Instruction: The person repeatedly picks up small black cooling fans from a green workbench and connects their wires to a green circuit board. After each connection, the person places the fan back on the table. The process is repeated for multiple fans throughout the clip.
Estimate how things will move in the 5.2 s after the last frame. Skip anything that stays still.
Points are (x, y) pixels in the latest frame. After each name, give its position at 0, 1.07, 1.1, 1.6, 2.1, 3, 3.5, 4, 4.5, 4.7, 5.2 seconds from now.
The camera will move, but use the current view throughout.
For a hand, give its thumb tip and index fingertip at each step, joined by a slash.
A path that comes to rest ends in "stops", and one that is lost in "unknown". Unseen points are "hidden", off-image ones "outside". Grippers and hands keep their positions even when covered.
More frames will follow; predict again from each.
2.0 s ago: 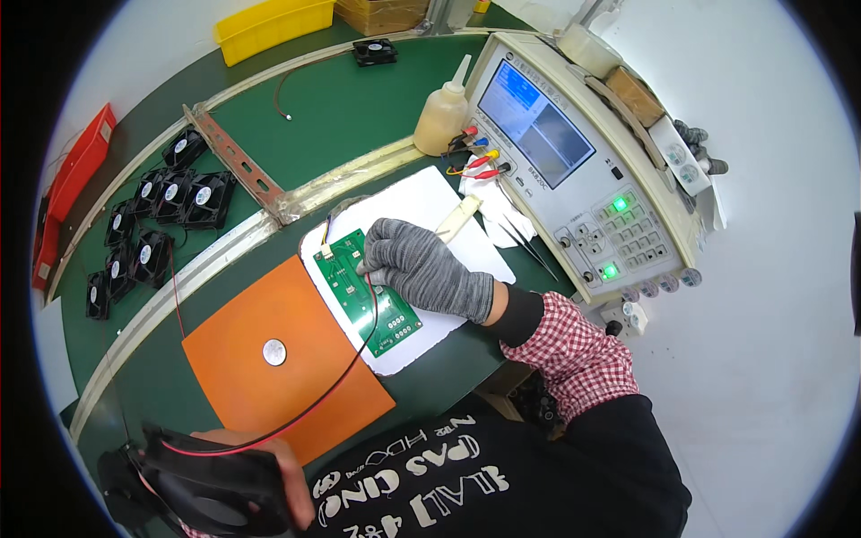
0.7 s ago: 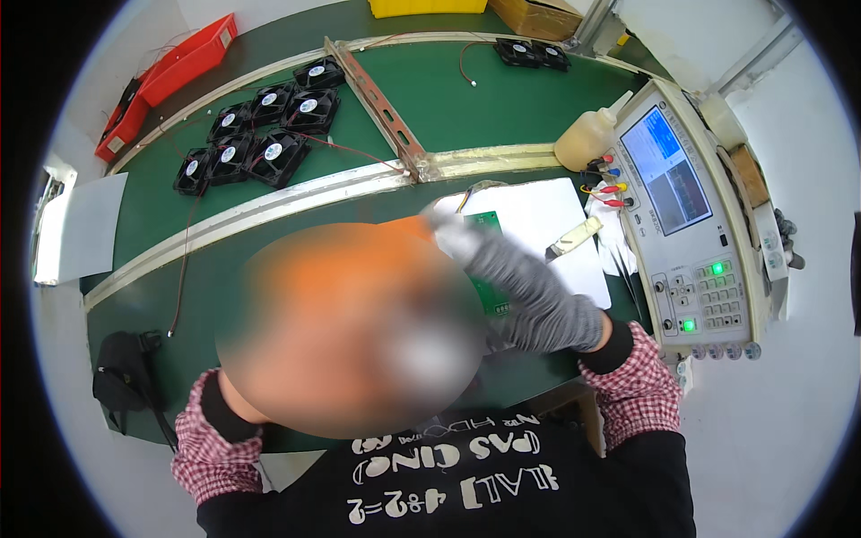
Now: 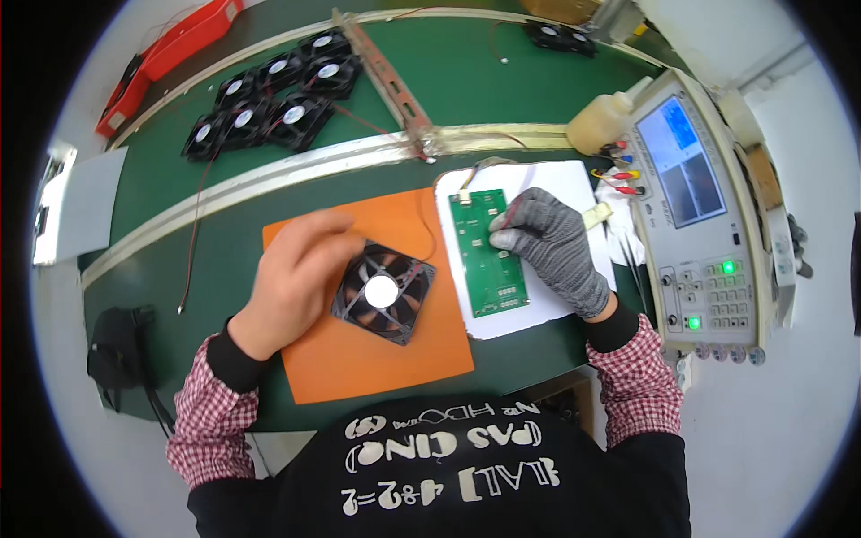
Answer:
small black cooling fan: (383, 291) (387, 363) (419, 340) (618, 51) stops
small black cooling fan: (299, 120) (299, 120) (299, 120) (371, 118) (167, 146) (397, 290) (301, 405) (470, 65) (564, 37) stops
small black cooling fan: (204, 136) (204, 136) (204, 136) (204, 136) (204, 136) (204, 136) (204, 136) (204, 136) (298, 114) (464, 425) (391, 276)
left hand: (346, 279)/(357, 254) (376, 438)/(411, 275) (424, 411)/(430, 242) (383, 170)/(372, 166) (151, 111)/(158, 112) (409, 342)/(408, 243) (362, 459)/(318, 280) (359, 85)/(376, 40) (277, 194)/(273, 180) (410, 430)/(402, 427) (330, 292)/(329, 291)
right hand: (497, 242)/(501, 227) (495, 246)/(501, 233) (496, 245)/(501, 231) (507, 238)/(511, 192) (507, 351)/(496, 339) (500, 243)/(506, 226) (494, 246)/(504, 231) (512, 221)/(517, 213) (505, 241)/(510, 193) (461, 321)/(429, 297) (502, 234)/(501, 222)

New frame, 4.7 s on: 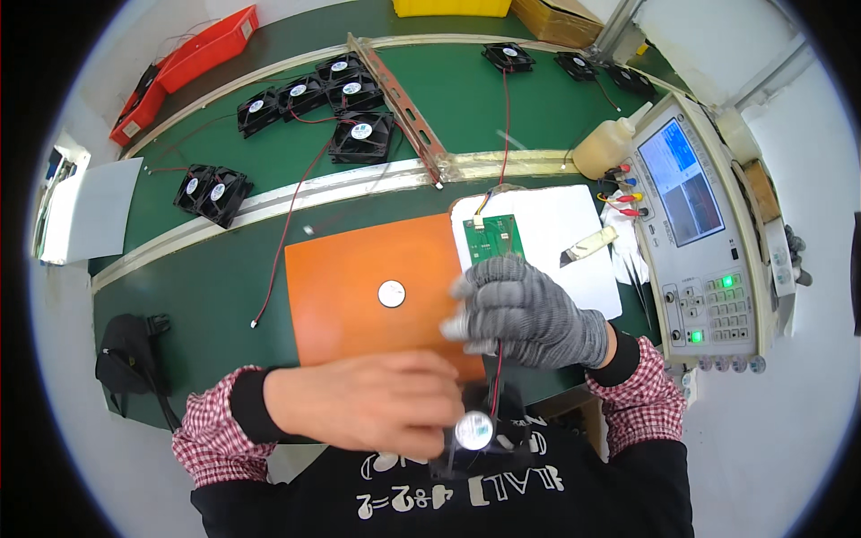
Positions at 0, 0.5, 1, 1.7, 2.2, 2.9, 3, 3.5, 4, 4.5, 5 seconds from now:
small black cooling fan: (482, 430) (418, 295) (436, 294) (568, 346) (640, 82) stops
small black cooling fan: (362, 137) (362, 137) (362, 137) (362, 137) (351, 128) (341, 224) (408, 298) (410, 305) (470, 378) (516, 181) (611, 70)
small black cooling fan: (223, 195) (223, 195) (223, 195) (223, 195) (223, 195) (223, 195) (223, 195) (223, 195) (223, 195) (223, 195) (284, 186)
left hand: (426, 440)/(419, 437) (352, 309)/(351, 308) (418, 326)/(426, 242) (298, 475)/(408, 312) (351, 157)/(336, 103) (321, 238)/(353, 204) (383, 305)/(422, 292) (416, 353)/(415, 250) (299, 516)/(321, 296) (473, 232)/(478, 163) (302, 199)/(291, 192)
right hand: (476, 338)/(447, 315) (513, 256)/(513, 245) (501, 271)/(515, 257) (504, 269)/(514, 258) (526, 243)/(533, 233) (527, 254)/(521, 244) (515, 253)/(514, 245) (501, 271)/(520, 252) (493, 272)/(508, 251) (503, 269)/(516, 253) (517, 251)/(528, 230)

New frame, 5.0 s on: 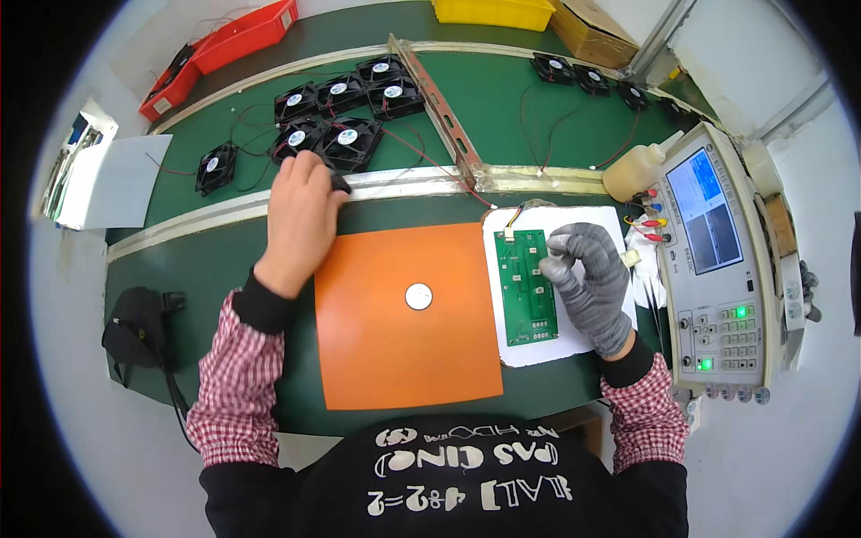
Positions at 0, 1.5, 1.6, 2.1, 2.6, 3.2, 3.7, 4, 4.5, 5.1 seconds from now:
small black cooling fan: (327, 180) (448, 331) (451, 319) (504, 425) (556, 113) (622, 94) stops
small black cooling fan: (350, 143) (350, 143) (350, 143) (350, 143) (401, 229) (498, 384) (425, 282) (445, 306) (518, 400) (522, 124)
small black cooling fan: (299, 141) (299, 141) (299, 141) (299, 141) (299, 141) (299, 141) (299, 141) (299, 141) (299, 141) (394, 235)
left hand: (336, 194)/(326, 187) (413, 372)/(444, 289) (424, 362)/(435, 282) (316, 446)/(398, 339) (497, 172)/(469, 100) (478, 435)/(518, 439) (419, 324)/(433, 230) (439, 364)/(455, 261) (426, 460)/(398, 343) (478, 167)/(451, 81)
right hand: (543, 265)/(556, 245) (521, 280)/(533, 268) (518, 276)/(525, 266) (519, 280)/(526, 267) (542, 267)/(550, 257) (498, 377)/(461, 329) (541, 273)/(541, 259) (533, 281)/(540, 269) (528, 279)/(533, 267) (541, 268)/(548, 258)

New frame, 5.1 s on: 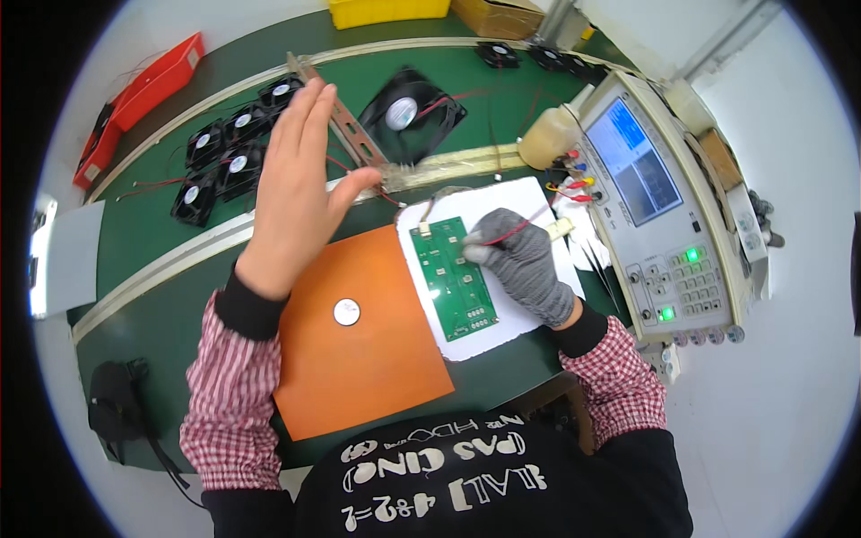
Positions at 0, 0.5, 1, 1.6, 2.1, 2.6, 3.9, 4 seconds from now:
small black cooling fan: (410, 116) (464, 55) stops
small black cooling fan: (345, 277) (443, 356) (348, 321) (361, 331) (216, 408) (412, 104) (505, 57) (505, 57)
small black cooling fan: (239, 169) (239, 169) (239, 169) (239, 169) (239, 169) (239, 169) (239, 169) (357, 325)
left hand: (376, 170)/(331, 90) (433, 424)/(489, 424) (333, 333)/(373, 316) (373, 372)/(371, 294) (162, 428)/(341, 401) (344, 171)/(308, 86) (338, 336)/(337, 258) (357, 360)/(349, 264)
right hand: (466, 257)/(472, 244) (435, 327)/(397, 291) (467, 257)/(462, 249) (466, 275)/(450, 261) (463, 265)/(456, 256) (477, 246)/(473, 239) (463, 263)/(461, 255) (464, 264)/(461, 258)

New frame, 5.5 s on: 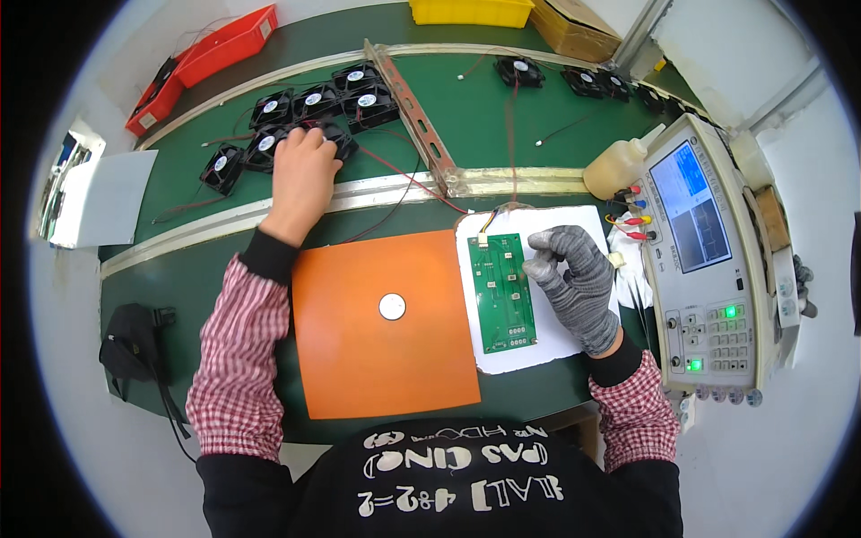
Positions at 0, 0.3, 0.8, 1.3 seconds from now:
small black cooling fan: (328, 144) (462, 351) (396, 292) (435, 341)
left hand: (341, 164)/(330, 158) (390, 341)/(391, 349) (374, 335)/(369, 330) (415, 376)/(411, 313)
right hand: (525, 268)/(534, 242) (498, 320)/(480, 283) (516, 274)/(515, 263) (509, 282)/(518, 273)

